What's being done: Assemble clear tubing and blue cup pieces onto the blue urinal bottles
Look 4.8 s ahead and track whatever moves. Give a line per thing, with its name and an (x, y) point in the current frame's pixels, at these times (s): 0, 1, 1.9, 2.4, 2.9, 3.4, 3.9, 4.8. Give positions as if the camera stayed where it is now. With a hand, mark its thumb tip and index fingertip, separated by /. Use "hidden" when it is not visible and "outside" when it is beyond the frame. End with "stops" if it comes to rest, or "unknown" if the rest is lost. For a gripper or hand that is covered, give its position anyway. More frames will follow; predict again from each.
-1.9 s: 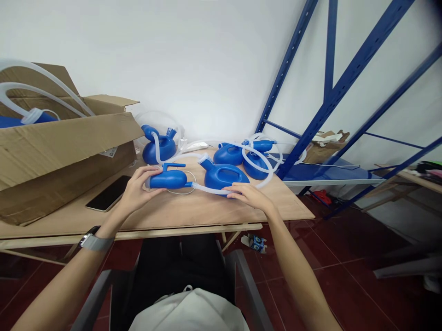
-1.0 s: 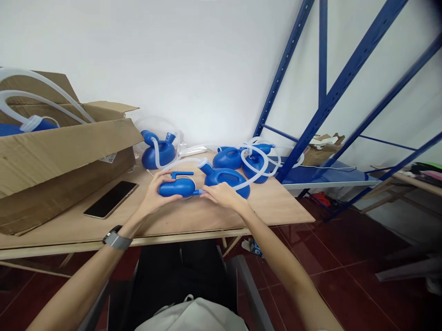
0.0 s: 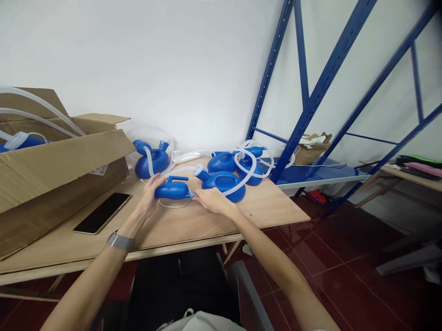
clear corrugated tubing: (235, 188) (230, 184) (224, 176) stops
right hand: (192, 197)/(196, 195) (201, 191)/(197, 188) (188, 185)/(186, 180) (188, 189)/(188, 183) (188, 188)/(186, 186) (188, 190)/(188, 185) (187, 190)/(189, 185) (186, 188)/(187, 193)

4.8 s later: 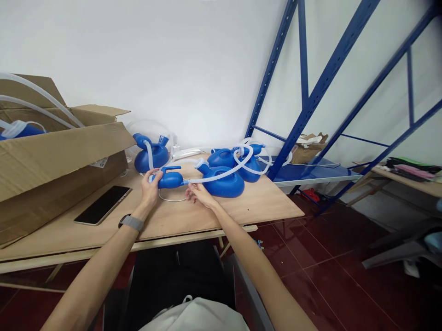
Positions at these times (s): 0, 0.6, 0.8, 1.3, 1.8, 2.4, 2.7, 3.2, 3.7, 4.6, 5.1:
left hand: (162, 171)/(160, 170) (163, 172)/(161, 171) (164, 172)/(162, 171) (164, 172)/(162, 171) (164, 173)/(162, 171) (165, 173)/(162, 171) (164, 173)/(162, 171) (165, 173)/(163, 171) (166, 174)/(163, 174) (169, 176)/(169, 177) (161, 171)/(167, 171)
right hand: (186, 183)/(187, 188) (184, 187)/(187, 191) (184, 187)/(186, 191) (184, 188)/(186, 192) (183, 189)/(186, 193) (184, 189)/(186, 194) (184, 189)/(188, 195) (184, 189)/(187, 194) (185, 189)/(184, 192) (186, 191)/(186, 191) (197, 176)/(193, 178)

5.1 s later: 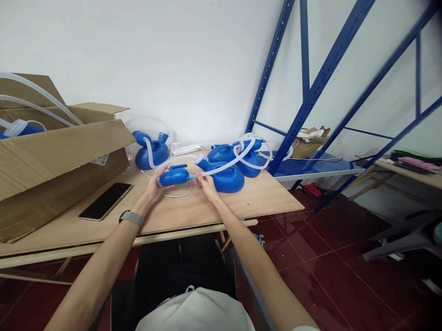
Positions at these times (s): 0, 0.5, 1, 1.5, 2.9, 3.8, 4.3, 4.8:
blue cup piece with white cap: (173, 177) (166, 174) (161, 172) (161, 172) (161, 167) (159, 172) (161, 171) (175, 167)
clear corrugated tubing: (228, 165) (225, 166) (222, 171) (221, 171) (222, 172) (222, 173) (223, 173) (236, 172)
left hand: (161, 167)/(167, 168) (188, 188)/(190, 185) (187, 183)/(187, 188) (188, 184)/(185, 191) (185, 180)/(183, 185) (186, 182)/(178, 192) (185, 180)/(180, 188) (178, 176)/(177, 172)
right hand: (197, 172)/(193, 173) (191, 175)/(186, 175) (187, 179)/(182, 182) (188, 181)/(191, 180) (186, 177)/(191, 177) (185, 179)/(190, 178) (188, 177)/(192, 176) (201, 173)/(205, 174)

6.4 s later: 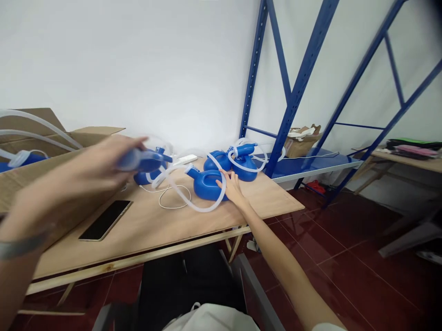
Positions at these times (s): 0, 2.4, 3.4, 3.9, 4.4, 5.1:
blue cup piece with white cap: (142, 161) (182, 157) (191, 147) stops
clear corrugated tubing: (211, 209) (212, 179) (206, 160) stops
blue urinal bottle: (210, 185) (189, 182) (192, 163) stops
blue urinal bottle: (148, 175) (148, 175) (148, 175) (152, 166) (156, 159) (162, 167)
blue cup piece with white cap: (138, 155) (138, 155) (138, 155) (141, 147) (143, 140) (144, 141)
clear corrugated tubing: (147, 167) (147, 167) (147, 167) (149, 170) (151, 172) (157, 197)
left hand: (115, 140)/(119, 129) (169, 174)/(173, 178) (148, 171)/(133, 165) unknown
right hand: (218, 180)/(219, 170) (184, 201)/(185, 183) (194, 187)/(188, 176) (199, 194)/(197, 192) (199, 194)/(197, 192) (207, 176)/(206, 161)

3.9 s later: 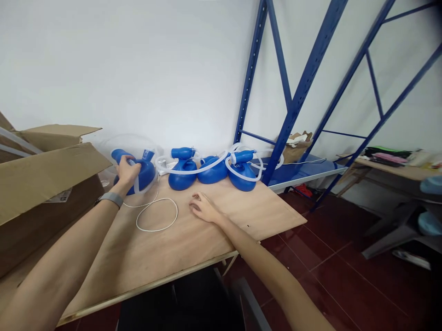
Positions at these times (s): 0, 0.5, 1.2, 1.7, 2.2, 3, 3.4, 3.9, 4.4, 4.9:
blue urinal bottle: (133, 176) (140, 169) (144, 187) (185, 221) (184, 224) (185, 219) (186, 221) (183, 223) stops
blue cup piece with white cap: (120, 153) (124, 144) (120, 150) (176, 192) (183, 184) (176, 192) (176, 192) (180, 194) (179, 185) (171, 175)
clear corrugated tubing: (130, 182) (133, 186) (136, 230) (191, 252) (199, 256) (201, 239) (208, 242) (202, 242) (202, 242) (198, 256)
right hand: (192, 208)/(189, 205) (192, 207)/(189, 205) (203, 191)/(201, 173) (206, 194)/(202, 192) (204, 189)/(200, 181) (227, 163)/(225, 162) (212, 179)/(212, 178) (179, 189)/(185, 190) unknown

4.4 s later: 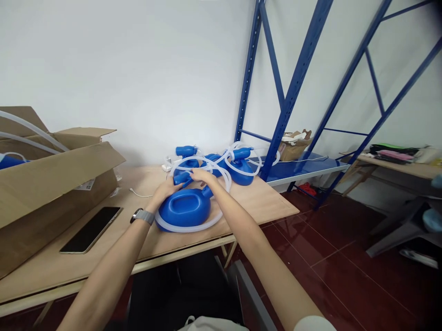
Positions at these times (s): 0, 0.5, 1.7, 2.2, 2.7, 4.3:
blue cup piece with white cap: (182, 179) (176, 169) (184, 169) (179, 173) (180, 172) (184, 173)
clear corrugated tubing: (200, 228) (198, 234) (200, 232) (199, 238) (202, 237) (202, 242)
left hand: (185, 184)/(177, 180) (179, 176)/(167, 165) (185, 177)/(175, 165) (182, 181)/(169, 170) (183, 179)/(170, 168) (184, 181)/(174, 168)

